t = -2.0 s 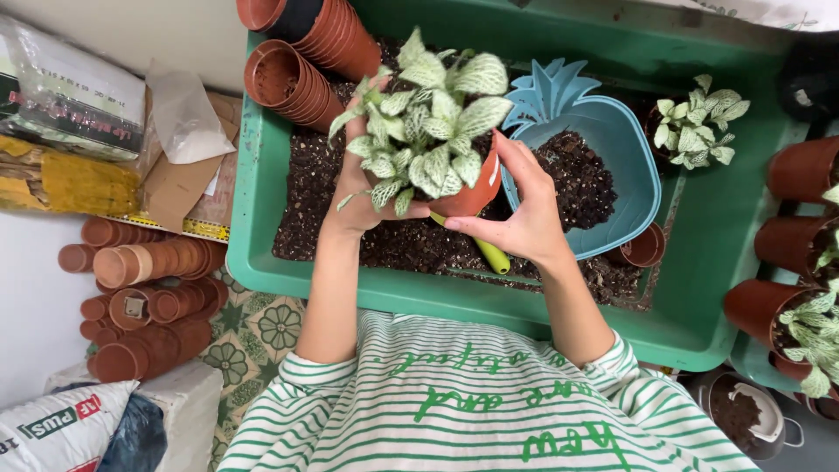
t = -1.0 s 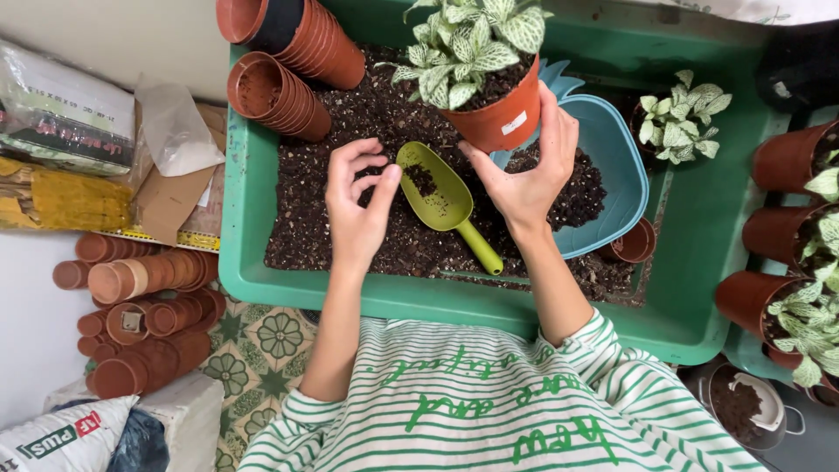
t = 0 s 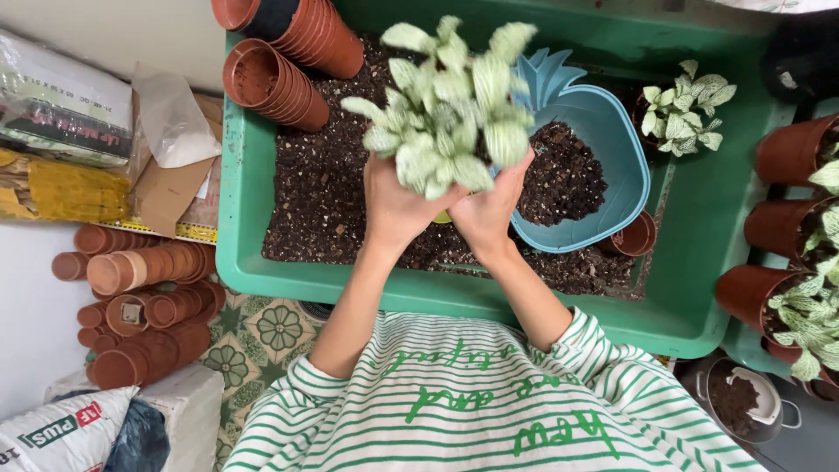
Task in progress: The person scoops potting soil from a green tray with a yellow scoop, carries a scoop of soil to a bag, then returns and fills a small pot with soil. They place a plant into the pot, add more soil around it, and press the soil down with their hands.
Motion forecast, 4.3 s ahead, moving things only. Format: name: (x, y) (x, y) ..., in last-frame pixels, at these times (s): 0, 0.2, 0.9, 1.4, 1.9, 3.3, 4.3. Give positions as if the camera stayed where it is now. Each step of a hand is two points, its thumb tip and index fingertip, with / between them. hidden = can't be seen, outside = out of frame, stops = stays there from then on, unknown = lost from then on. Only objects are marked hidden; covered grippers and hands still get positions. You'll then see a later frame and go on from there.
potted white-veined plant: (446, 128) (458, 155) (472, 161) (482, 184) (488, 181) (494, 182) (491, 190)
left hand: (472, 181)/(426, 118) (458, 181)/(411, 111) (466, 189)/(427, 127) (476, 201)/(457, 142) (468, 208)/(460, 147) (478, 208)/(460, 144) (503, 237)/(478, 168)
right hand: (434, 172)/(499, 127) (464, 184)/(502, 132) (493, 248)/(497, 236) (492, 177)/(506, 161) (497, 166)/(508, 160) (517, 149)/(526, 148) (617, 201)/(613, 190)

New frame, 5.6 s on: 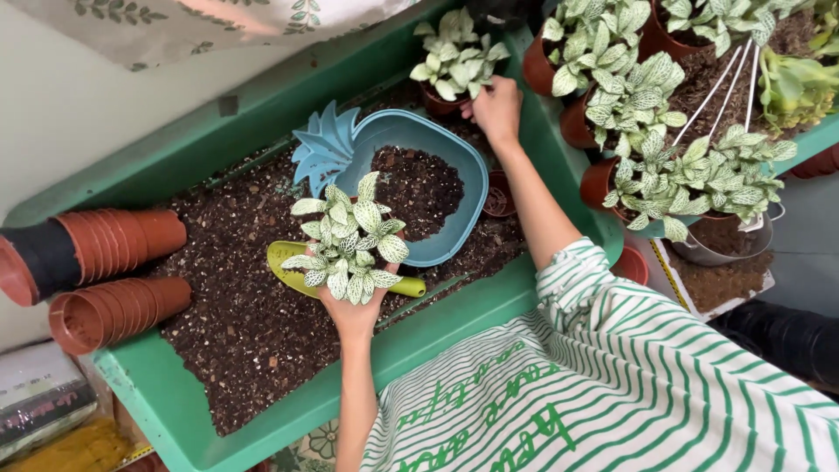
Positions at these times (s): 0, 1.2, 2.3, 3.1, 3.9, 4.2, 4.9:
potted white-veined plant: (349, 246) (316, 201) (359, 218) (417, 237) (601, 294) (617, 286) (645, 270)
potted white-veined plant: (454, 66) (444, 207) (427, 288) (448, 348) (568, 375) (584, 364) (608, 347)
potted white-veined plant: (619, 108) (619, 108) (619, 108) (619, 108) (619, 108) (616, 88) (598, 95)
left hand: (395, 268)/(334, 239) (362, 240)/(308, 207) (380, 256)/(338, 195) (396, 275)/(408, 218) (556, 86)/(551, 77) (542, 92)/(547, 69) (530, 86)/(526, 75)
right hand: (475, 81)/(468, 88) (455, 193)/(449, 170) (468, 242)/(418, 222) (471, 300)/(462, 278) (590, 361)/(603, 326) (600, 355)/(618, 323) (635, 345)/(638, 310)

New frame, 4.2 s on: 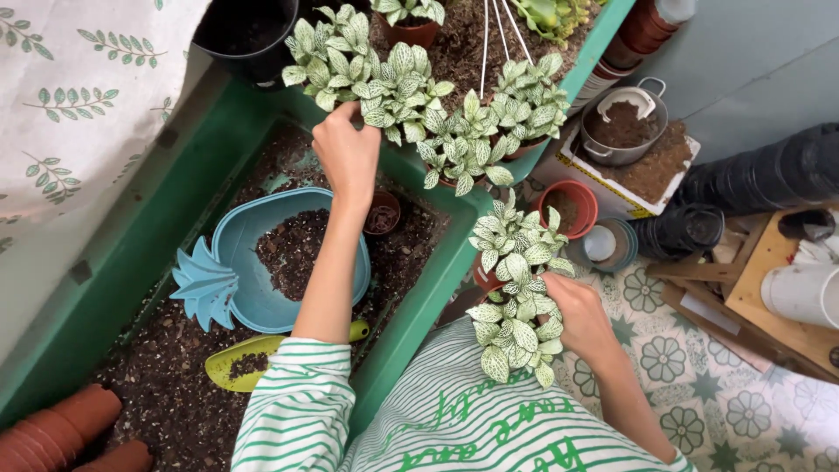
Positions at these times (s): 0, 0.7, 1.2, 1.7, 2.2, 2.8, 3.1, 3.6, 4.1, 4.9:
potted white-veined plant: (511, 246) (526, 222) (527, 219) (513, 219) (338, 206) (281, 207) (277, 207) (258, 223) stops
potted white-veined plant: (518, 330) (531, 305) (533, 300) (530, 295) (384, 272) (322, 258) (320, 257) (277, 276) stops
potted white-veined plant: (400, 94) (388, 107) (350, 180) (274, 245) (199, 350) (138, 419) (185, 397) (223, 403) (199, 363) (206, 338)
left hand: (361, 122)/(356, 101) (347, 122)/(340, 115) (313, 187)/(317, 190) (257, 256)/(261, 249) (202, 348)/(194, 335) (155, 408)/(146, 399) (190, 394)/(180, 393) (232, 394)/(221, 388) (185, 394)/(194, 379) (269, 366)/(216, 339)
right hand: (538, 311)/(536, 276) (563, 286)/(547, 255) (561, 280)/(551, 256) (547, 275)/(542, 251) (393, 237)/(381, 226) (336, 218)/(317, 218) (331, 220)/(307, 216) (295, 349)/(248, 326) (277, 364)/(239, 315) (287, 351)/(262, 295)

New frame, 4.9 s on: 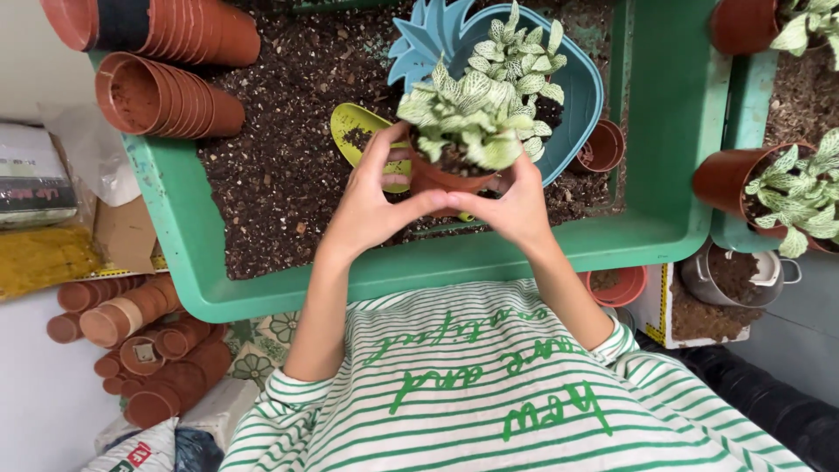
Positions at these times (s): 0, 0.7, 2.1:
potted white-veined plant: (524, 128) (524, 128) (518, 146)
potted white-veined plant: (461, 131) (379, 171) (401, 129)
left hand: (444, 198)/(413, 124) (399, 221)/(379, 180) (424, 181)/(397, 129)
right hand: (448, 196)/(474, 130) (544, 126)/(537, 111) (537, 127)/(517, 109)

